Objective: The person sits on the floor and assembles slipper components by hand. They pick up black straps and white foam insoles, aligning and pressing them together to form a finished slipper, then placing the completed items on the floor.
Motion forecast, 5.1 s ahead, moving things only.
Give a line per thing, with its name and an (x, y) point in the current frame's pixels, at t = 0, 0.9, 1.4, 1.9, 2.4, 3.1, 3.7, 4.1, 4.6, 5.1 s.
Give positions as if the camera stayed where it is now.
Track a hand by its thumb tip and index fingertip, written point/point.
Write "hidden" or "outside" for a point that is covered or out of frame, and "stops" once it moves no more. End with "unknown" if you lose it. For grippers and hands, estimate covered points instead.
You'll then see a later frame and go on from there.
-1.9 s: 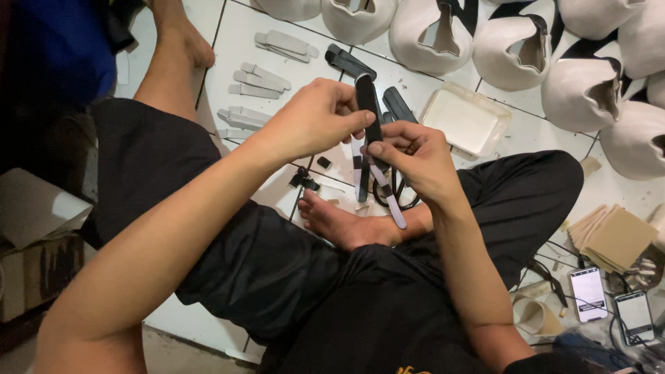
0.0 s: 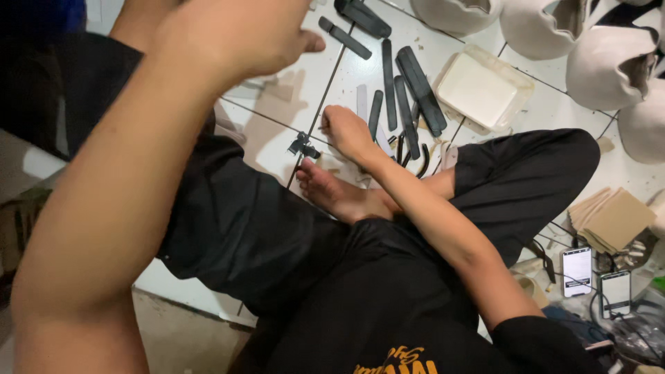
black and grey strap: (362, 104) (362, 104) (394, 163) (442, 73) (393, 71) (555, 75) (585, 99) (598, 100) (590, 77) (566, 88)
black and grey strap: (375, 114) (375, 114) (401, 136) (431, 96) (379, 105) (389, 153) stops
pale lilac strap with dark loop: (382, 140) (385, 144) (424, 182) (427, 133) (441, 184) (409, 154) stops
small black tab with metal buckle: (325, 124) hidden hidden (437, 77) (407, 56) (449, 108) (431, 64) (429, 30) (423, 60) (427, 25)
left hand: (320, 45)/(293, 18) (356, 109)/(364, 115) (405, 145)/(393, 145) (450, 101)/(440, 102) (414, 72)/(372, 76) (456, 132)/(441, 140) (438, 56)/(413, 96) (436, 24)/(437, 52) (436, 74)/(436, 69) (407, 39)/outside
right hand: (332, 131)/(329, 130) (380, 155)/(396, 146) (402, 151)/(401, 160) (428, 129)/(416, 147) (444, 150)/(436, 169) (529, 67)/(512, 33) (577, 83)/(540, 106) (593, 77)/(572, 89) (514, 89)/(519, 28) (505, 71)/(534, 87)

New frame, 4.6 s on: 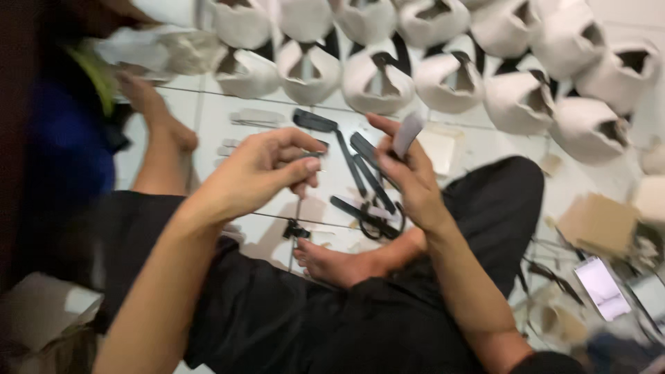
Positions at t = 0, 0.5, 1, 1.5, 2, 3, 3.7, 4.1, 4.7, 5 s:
black and grey strap: (403, 140) (378, 149) (344, 165) (317, 147) (324, 165) (341, 162) (345, 179) (350, 177) (312, 204) (299, 200)
small black tab with metal buckle: (313, 155) (244, 169) (205, 211) (204, 219) (208, 222) (219, 228) hidden (194, 236) (182, 264) (176, 279)
left hand: (317, 162)/(322, 158) (294, 148)/(307, 120) (294, 150)/(303, 134) (303, 146)/(308, 137) (305, 156)/(308, 147) (295, 160)/(299, 153) (298, 175)/(329, 153) (317, 178)/(321, 165) (335, 198)/(359, 171) (328, 169)/(332, 183)
right hand: (380, 155)/(372, 119) (361, 149)/(383, 152) (326, 155)/(344, 166) (317, 153)/(330, 142) (312, 162)/(315, 150) (375, 153)/(371, 148) (375, 167)/(384, 170) (386, 168)/(392, 167) (338, 212)/(330, 197) (330, 225)/(333, 196)

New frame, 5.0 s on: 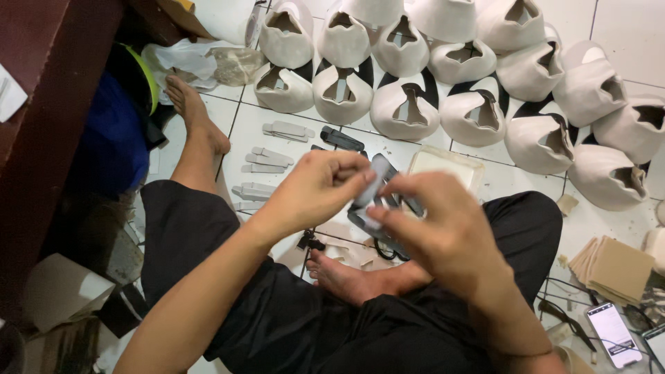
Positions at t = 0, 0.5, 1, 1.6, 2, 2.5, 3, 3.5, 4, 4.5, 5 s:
black and grey strap: (371, 188) (376, 183) (380, 190) (377, 196) (387, 170) (365, 182) (346, 181) (324, 162) (324, 162) (324, 162) hidden
black and grey strap: (370, 229) (370, 229) (370, 229) (370, 229) (370, 229) (370, 229) (370, 229) (370, 229) (366, 231) (368, 179) (329, 168)
pale lilac strap with dark loop: (389, 230) (389, 230) (389, 230) (389, 230) (389, 230) (389, 230) (389, 230) (389, 230) (386, 207) (382, 172) (375, 210)
small black tab with metal buckle: (368, 196) (373, 210) (361, 201) (349, 191) (341, 186) (336, 183) (334, 182) (306, 159) (306, 159) (306, 159) hidden
left hand: (371, 175)/(373, 189) (372, 176)/(374, 165) (364, 178)/(376, 172) (368, 189)/(377, 177) (370, 193)/(374, 184) (342, 182)/(331, 190) (290, 145)/(283, 122) (288, 151)/(275, 132) (309, 163)/(295, 149) (376, 189)/(372, 197) (342, 158)/(345, 158)
right hand: (374, 224)/(381, 197) (394, 207)/(372, 183) (393, 192)/(402, 183) (387, 192)/(396, 187) (404, 165)/(413, 158) (362, 184)/(364, 178) (349, 175)/(351, 185) (359, 169)/(359, 163) (363, 228)/(365, 223) (384, 183)/(386, 178) (375, 209)/(382, 204)

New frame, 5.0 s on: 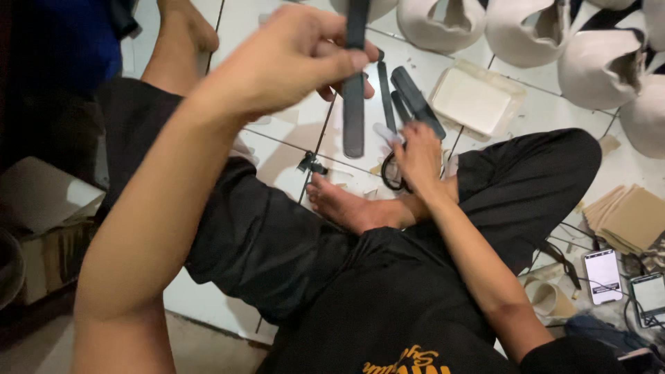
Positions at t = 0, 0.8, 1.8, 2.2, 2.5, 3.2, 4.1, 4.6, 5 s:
black and grey strap: (354, 73) hidden (444, 124) (475, 91) (505, 83) (439, 111) (515, 81) (470, 91) (429, 95)
pale lilac strap with dark loop: (393, 138) (418, 155) stops
small black tab with metal buckle: hidden (307, 155) (392, 60) (396, 80) (393, 84) (398, 106) (391, 80) (387, 84) hidden
left hand: (369, 61)/(372, 62) (357, 90)/(324, 90) (388, 60)/(391, 74) (394, 78)/(403, 84) (391, 55)/(387, 87) (399, 93)/(411, 104) (389, 83)/(396, 87) (381, 91)/(386, 97) (389, 88)/(391, 87)
right hand: (390, 136)/(398, 131) (311, 167)/(314, 158) (505, 65)/(439, 42) (474, 100)/(464, 94) (539, 67)/(520, 62) (446, 111)/(425, 114) (435, 87)/(421, 58) (387, 101)/(403, 73) (389, 99)/(392, 68)

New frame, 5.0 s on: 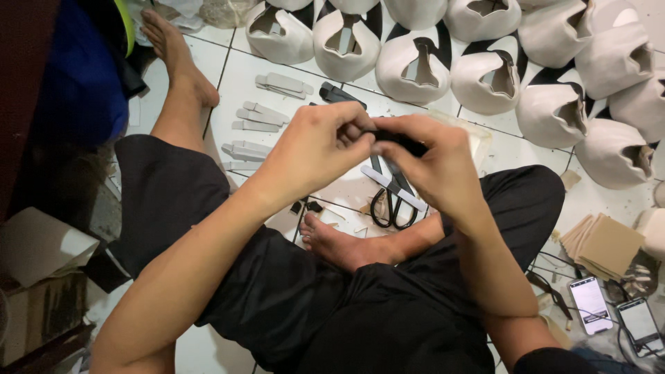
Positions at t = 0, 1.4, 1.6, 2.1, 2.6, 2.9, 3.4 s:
black and grey strap: (400, 141) (432, 151) (435, 148) (437, 156) (431, 171) (408, 164) (386, 145)
small black tab with metal buckle: hidden (374, 144) (379, 141) (376, 150) (379, 163) (381, 172) (384, 186)
left hand: (371, 137)/(372, 135) (380, 150)/(380, 145) (384, 148)/(384, 141) (402, 192)/(405, 131) (413, 183)/(422, 144) (408, 162)/(416, 156) (385, 115)/(390, 106)
right hand: (371, 145)/(372, 121) (448, 154)/(442, 144) (451, 151)/(443, 143) (438, 164)/(450, 155) (412, 192)/(419, 181) (396, 184)/(404, 179) (377, 236)/(380, 204)

